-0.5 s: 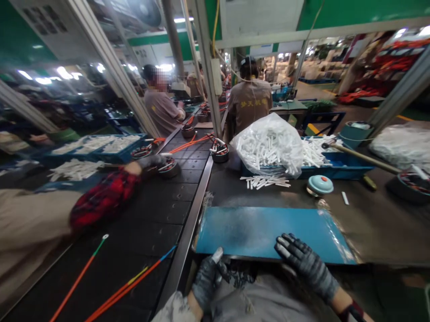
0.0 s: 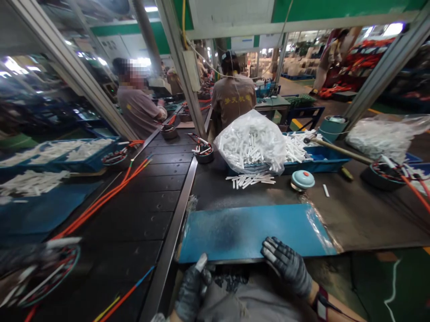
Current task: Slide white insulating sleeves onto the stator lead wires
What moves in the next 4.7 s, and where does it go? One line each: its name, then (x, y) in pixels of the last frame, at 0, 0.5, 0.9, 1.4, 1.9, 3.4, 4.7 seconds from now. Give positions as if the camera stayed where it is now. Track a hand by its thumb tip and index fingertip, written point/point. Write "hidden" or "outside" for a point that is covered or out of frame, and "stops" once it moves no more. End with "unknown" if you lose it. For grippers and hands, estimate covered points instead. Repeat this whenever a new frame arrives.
right hand: (272, 258)/(261, 251) (269, 261)/(262, 252) (265, 240)/(260, 230) unknown

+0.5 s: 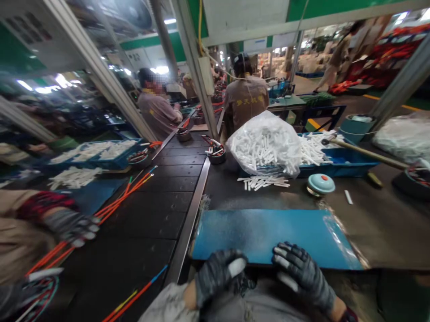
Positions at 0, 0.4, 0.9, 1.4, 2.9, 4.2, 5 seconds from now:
left hand: (250, 257)/(253, 263) (268, 223)/(270, 230) (265, 232)/(268, 232) stops
right hand: (283, 267)/(276, 257) (279, 244)/(273, 234) unknown

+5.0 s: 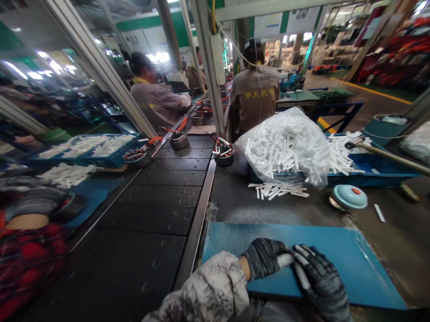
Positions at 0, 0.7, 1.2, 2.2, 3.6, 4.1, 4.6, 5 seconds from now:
stator with orange lead wires: (179, 140) (179, 140) (179, 140) (179, 140) hidden hidden hidden (381, 317)

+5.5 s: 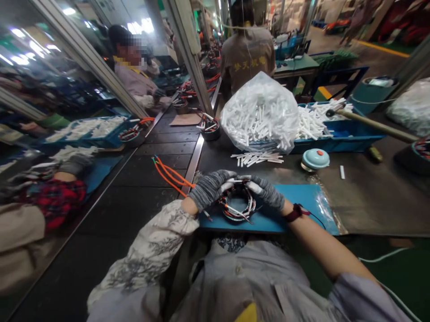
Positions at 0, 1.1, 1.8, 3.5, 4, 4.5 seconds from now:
stator with orange lead wires: (237, 200) (233, 203) (239, 203) (228, 191) (228, 190) (229, 187)
left hand: (231, 182)/(235, 176) (225, 189)/(225, 189) (245, 191)/(241, 188) (229, 197)/(237, 191) (231, 197)/(238, 191) (232, 191)/(236, 183)
right hand: (248, 186)/(238, 178) (231, 189)/(232, 194) (248, 188)/(249, 182) (259, 189)/(256, 184) unknown

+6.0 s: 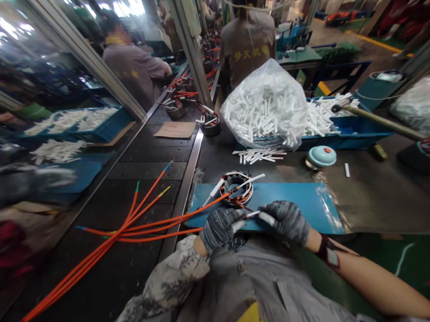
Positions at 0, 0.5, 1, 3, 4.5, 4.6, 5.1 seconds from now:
stator with orange lead wires: (236, 190) (238, 189) (237, 187) (78, 188) stops
left hand: (242, 219)/(244, 212) (239, 220)/(243, 214) (237, 219)/(238, 191) unknown
right hand: (259, 215)/(259, 216) (258, 218)/(256, 219) (275, 197)/(265, 202) (277, 206)/(276, 200) (278, 202)/(275, 197) stops

